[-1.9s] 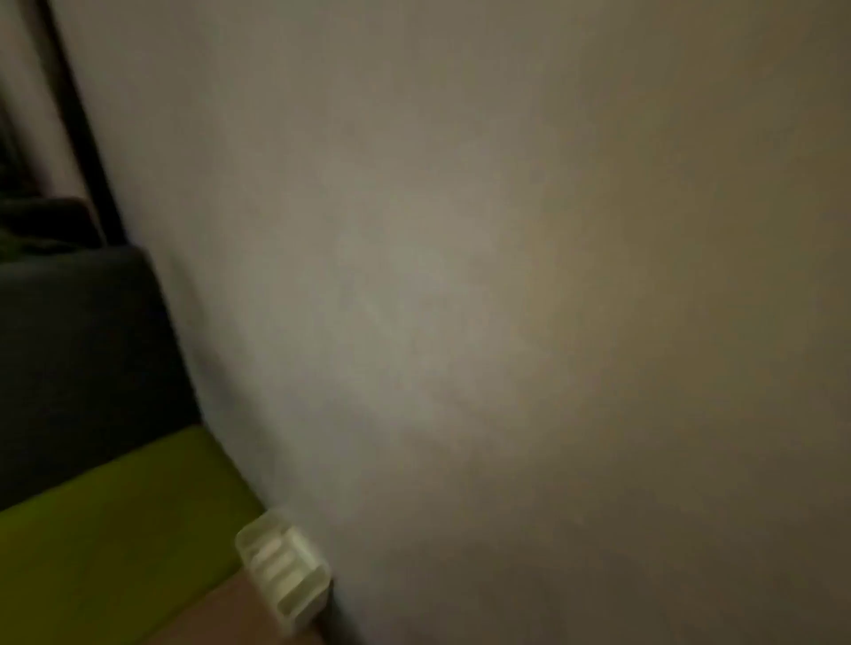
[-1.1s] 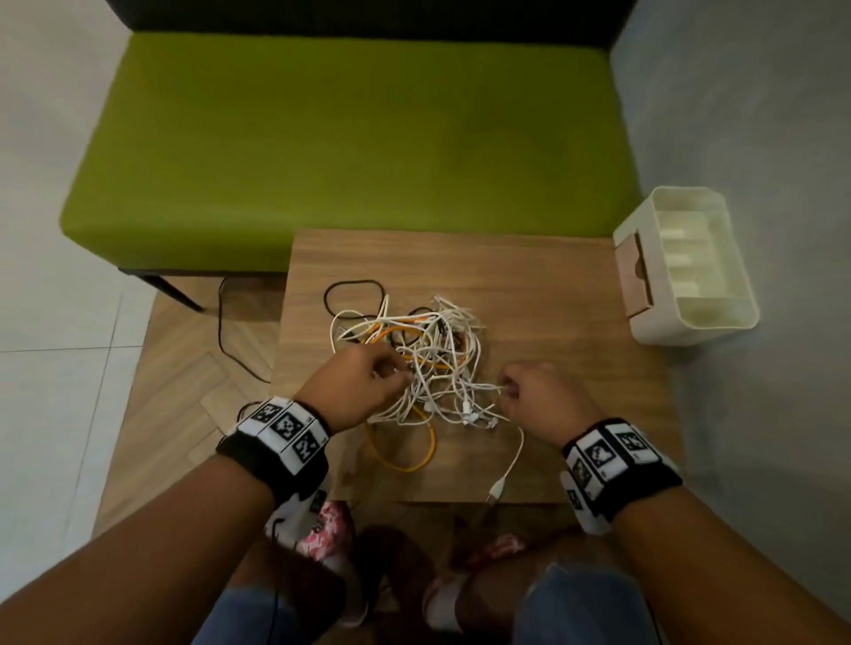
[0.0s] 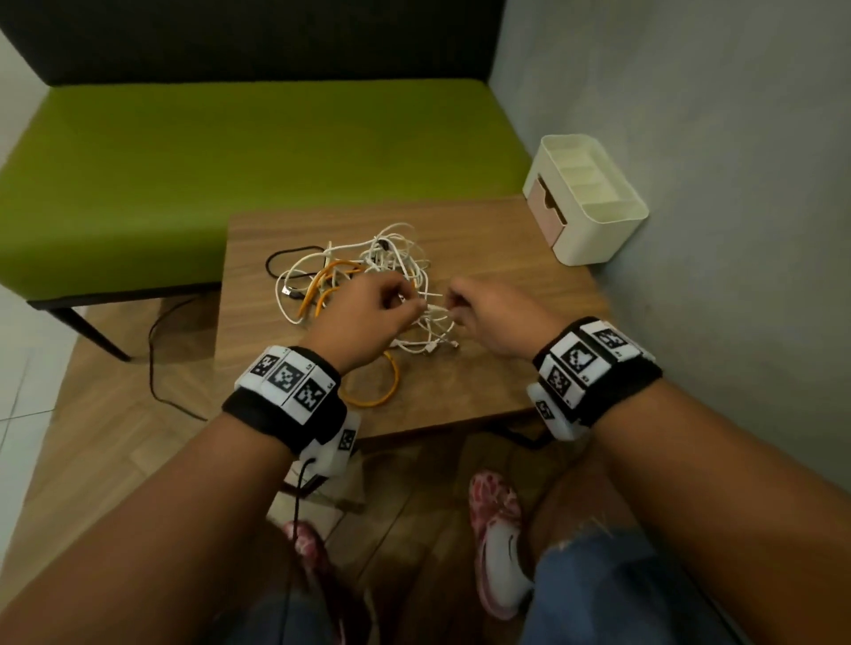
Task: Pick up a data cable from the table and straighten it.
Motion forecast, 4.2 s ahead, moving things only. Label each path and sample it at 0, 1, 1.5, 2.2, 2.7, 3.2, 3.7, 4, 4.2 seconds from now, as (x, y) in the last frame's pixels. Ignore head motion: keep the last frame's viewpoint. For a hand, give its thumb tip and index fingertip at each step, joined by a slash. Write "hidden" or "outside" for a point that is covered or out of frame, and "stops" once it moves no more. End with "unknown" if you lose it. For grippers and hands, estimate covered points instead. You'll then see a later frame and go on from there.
tangled pile of white, orange and black cables: (370, 273) (409, 301) (425, 300) (421, 290) (431, 310) (430, 298) (426, 289) (436, 306) (429, 305)
white USB data cable: (432, 301) (416, 215) (442, 249) (419, 198) (417, 239) (425, 224) (394, 235) (424, 236) (419, 231)
left hand: (427, 300)/(420, 310) (405, 173)/(421, 184) (435, 239)/(439, 238) (394, 201)/(398, 232) (423, 242)/(426, 260) (412, 217)/(414, 241) (383, 242)/(380, 258) (431, 243)/(435, 260) (427, 235)/(428, 264)
right hand: (449, 309)/(448, 310) (424, 256)/(421, 275) (454, 255)/(450, 258) (478, 232)/(467, 238) (432, 252)/(419, 245) (453, 250)/(458, 265) (457, 241)/(449, 247) (437, 243)/(430, 243) (434, 240)/(430, 244)

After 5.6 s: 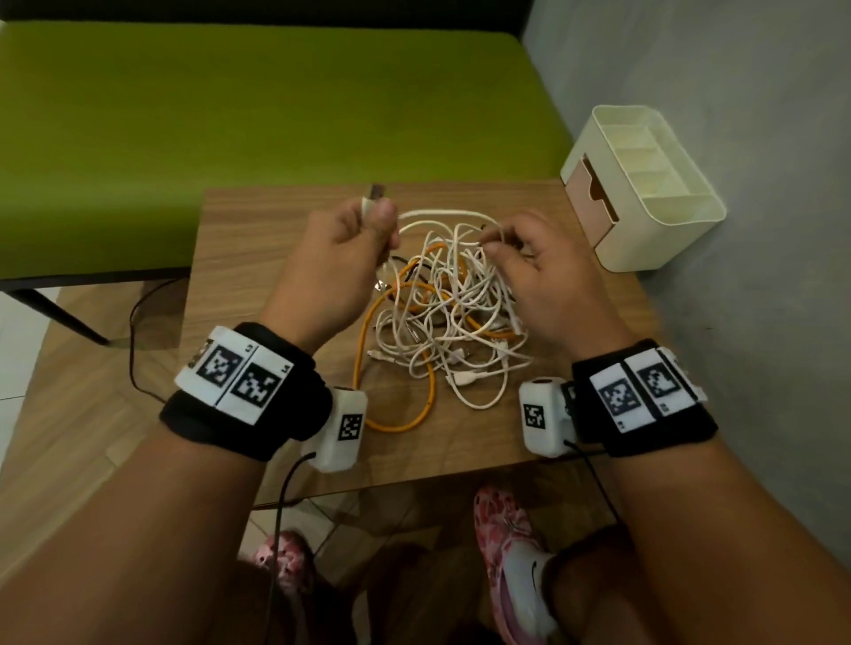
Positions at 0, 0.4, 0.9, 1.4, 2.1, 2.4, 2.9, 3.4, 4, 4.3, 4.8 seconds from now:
tangled pile of white, orange and black cables: (445, 306) (452, 324) (445, 321) (440, 318) (451, 334) (446, 316) (440, 314) (459, 327) (422, 304) (410, 334) (450, 306)
white USB data cable: (425, 213) (441, 221) (443, 240) (422, 257) (436, 249) (452, 175) (398, 250) (447, 236) (390, 202) (407, 218) (384, 240)
left hand: (389, 199)/(397, 245) (441, 201)/(441, 232) (442, 246)/(439, 258) (430, 247)/(413, 265) (447, 255)/(432, 286) (434, 159)/(439, 204) (368, 234)/(356, 250) (454, 242)/(449, 276) (377, 189)/(384, 224) (383, 191)/(389, 229) (346, 244)/(348, 272)
right hand: (489, 239)/(478, 237) (469, 256)/(457, 254) (466, 286)/(465, 260) (465, 276)/(454, 271) (452, 259)/(445, 250) (469, 256)/(464, 261) (476, 249)/(463, 256) (465, 248)/(462, 259) (478, 244)/(467, 215) (410, 289)/(401, 285) (468, 254)/(460, 245)

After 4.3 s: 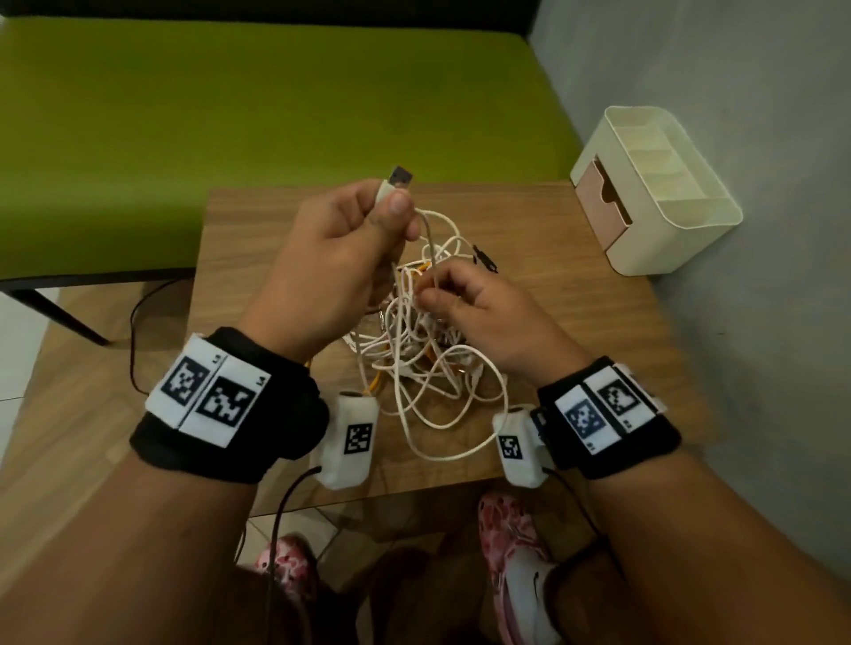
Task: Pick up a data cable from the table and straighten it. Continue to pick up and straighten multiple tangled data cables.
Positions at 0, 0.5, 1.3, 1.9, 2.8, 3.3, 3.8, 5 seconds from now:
tangled pile of white, orange and black cables: (423, 339) (464, 311) (453, 334) (458, 290) (434, 342) (452, 285) (465, 339) (473, 318)
white USB data cable: (423, 219) (396, 242) (444, 226) (403, 220) (436, 223) (387, 256) (448, 247) (345, 409)
cream USB data cable: hidden hidden hidden (421, 392) (403, 389) (394, 387) (393, 420) (384, 434)
left hand: (401, 192)/(407, 231) (358, 246)/(359, 275) (449, 213)/(447, 257) (405, 215)/(405, 260) (431, 195)/(429, 238) (365, 253)/(360, 287) (455, 253)/(440, 279) (340, 270)/(385, 277)
right hand: (423, 293)/(414, 289) (483, 257)/(475, 248) (446, 274)/(448, 257) (517, 253)/(523, 275) (438, 279)/(430, 293) (486, 250)/(476, 252) (469, 250)/(461, 249) (370, 447)/(353, 431)

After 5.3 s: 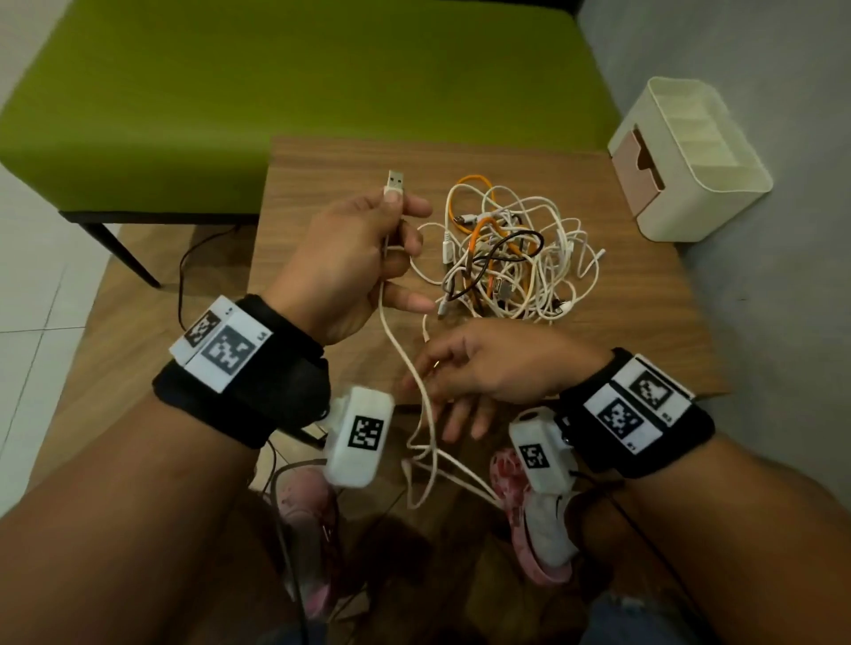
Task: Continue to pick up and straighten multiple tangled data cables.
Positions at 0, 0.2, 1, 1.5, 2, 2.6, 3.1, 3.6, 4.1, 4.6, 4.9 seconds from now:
tangled pile of white, orange and black cables: (512, 253) (512, 253) (512, 253) (487, 265) (519, 276) (524, 274) (532, 218) (524, 269) (516, 242) (518, 273) (513, 253)
white USB data cable: (406, 359) (399, 377) (378, 353) (428, 320) (510, 172) (467, 326) (464, 306) (446, 310) (465, 285) (471, 319) (467, 316)
cream USB data cable: (428, 339) (429, 344) (423, 309) (486, 206) (525, 177) (536, 175) (464, 123) (520, 194) (486, 172) (518, 202) (513, 190)
left hand: (403, 194)/(435, 210) (407, 241)/(431, 263) (386, 230)/(414, 251) (444, 198)/(452, 207) (516, 184)/(538, 180) (523, 184)/(532, 202) (455, 131)/(477, 150) (530, 204)/(520, 226) (481, 143)/(450, 176) (519, 212)/(526, 216) (515, 185)/(502, 216)
right hand: (426, 386)/(405, 390) (437, 339)/(426, 335) (418, 319)/(422, 306) (484, 219)/(480, 194) (517, 202)/(514, 203) (522, 203)/(529, 211) (483, 250)/(483, 246) (516, 214)/(531, 208) (547, 228)/(547, 241) (521, 232)/(510, 229) (523, 212)/(527, 227)

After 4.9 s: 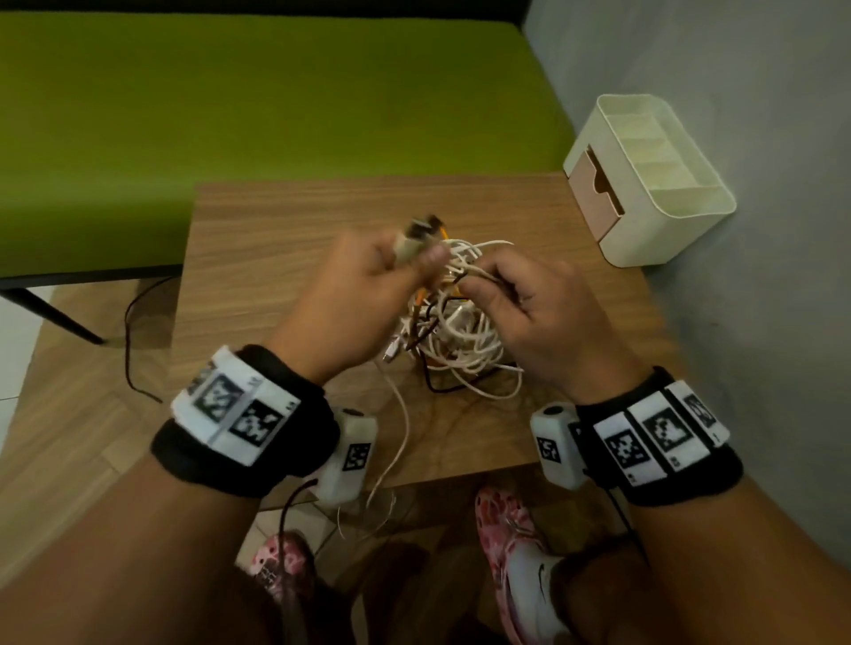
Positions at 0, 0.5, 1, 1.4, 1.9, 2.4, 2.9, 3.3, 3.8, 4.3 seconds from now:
tangled pile of white, orange and black cables: (456, 326) (458, 312) (447, 307) (453, 299) (454, 302) (453, 327) (455, 306) (441, 335) (455, 314) (453, 332)
white USB data cable: (404, 415) (403, 418) (397, 403) (387, 395) (364, 400) (383, 422) (355, 416) (366, 440) (351, 413) (370, 424)
cream USB data cable: (445, 259) (434, 263) (420, 227) (390, 233) (393, 228) (425, 253) (387, 242) (415, 274) (383, 212) (435, 244)
left hand: (446, 254)/(436, 289) (415, 274)/(407, 303) (414, 223)/(404, 267) (373, 218)/(369, 260) (352, 227)/(353, 264) (435, 272)/(419, 298) (347, 262)/(348, 295) (426, 284)/(416, 299) (344, 235)/(344, 276) (423, 248)/(420, 280)
right hand: (464, 276)/(472, 289) (478, 274)/(469, 269) (465, 288)/(474, 284) (501, 274)/(488, 214) (476, 261)/(467, 266) (447, 271)/(445, 277) (477, 244)/(465, 244) (432, 281)/(424, 282) (487, 231)/(472, 226) (461, 258)/(450, 266)

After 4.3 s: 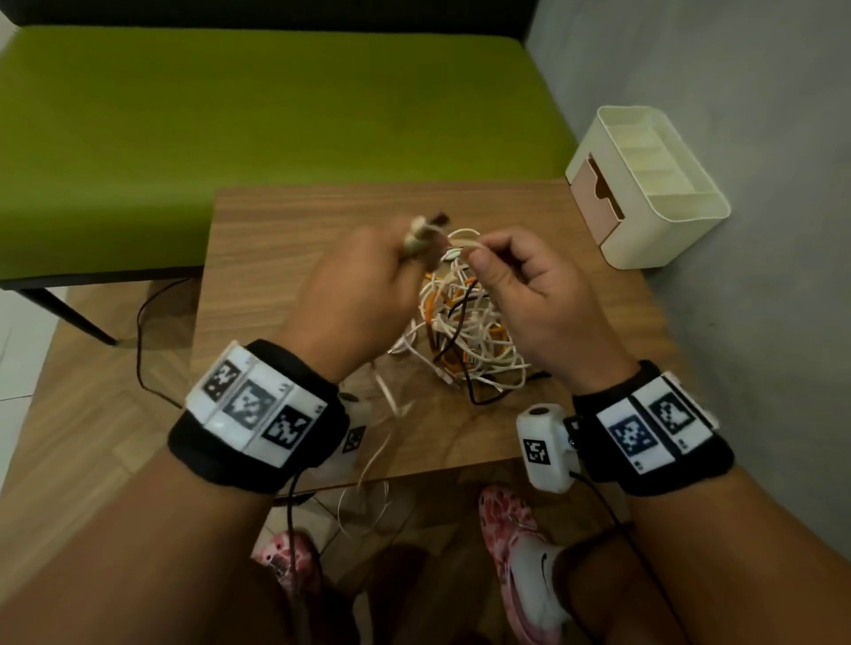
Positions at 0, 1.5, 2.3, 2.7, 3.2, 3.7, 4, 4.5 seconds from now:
white USB data cable: (390, 406) (368, 437) (403, 443) (381, 372) (391, 377) (404, 371) (412, 391) (422, 396)
cream USB data cable: (449, 241) (423, 424) (370, 427) (400, 358) (362, 366) (370, 367) (400, 379) (408, 389)
white USB data cable: hidden hidden hidden hidden (436, 246) (434, 218) (467, 165) (423, 253)
left hand: (439, 244)/(436, 274) (421, 285)/(415, 330) (374, 256)/(399, 270) (360, 249)/(383, 269) (355, 213)/(380, 244) (365, 224)/(399, 241) (389, 215)/(406, 240) (425, 219)/(436, 245)
right hand: (473, 254)/(463, 262) (502, 277)/(478, 256) (431, 384)/(418, 344) (409, 372)/(398, 379) (454, 224)/(452, 223) (448, 209)/(448, 207) (475, 179)/(479, 172) (425, 271)/(422, 260)

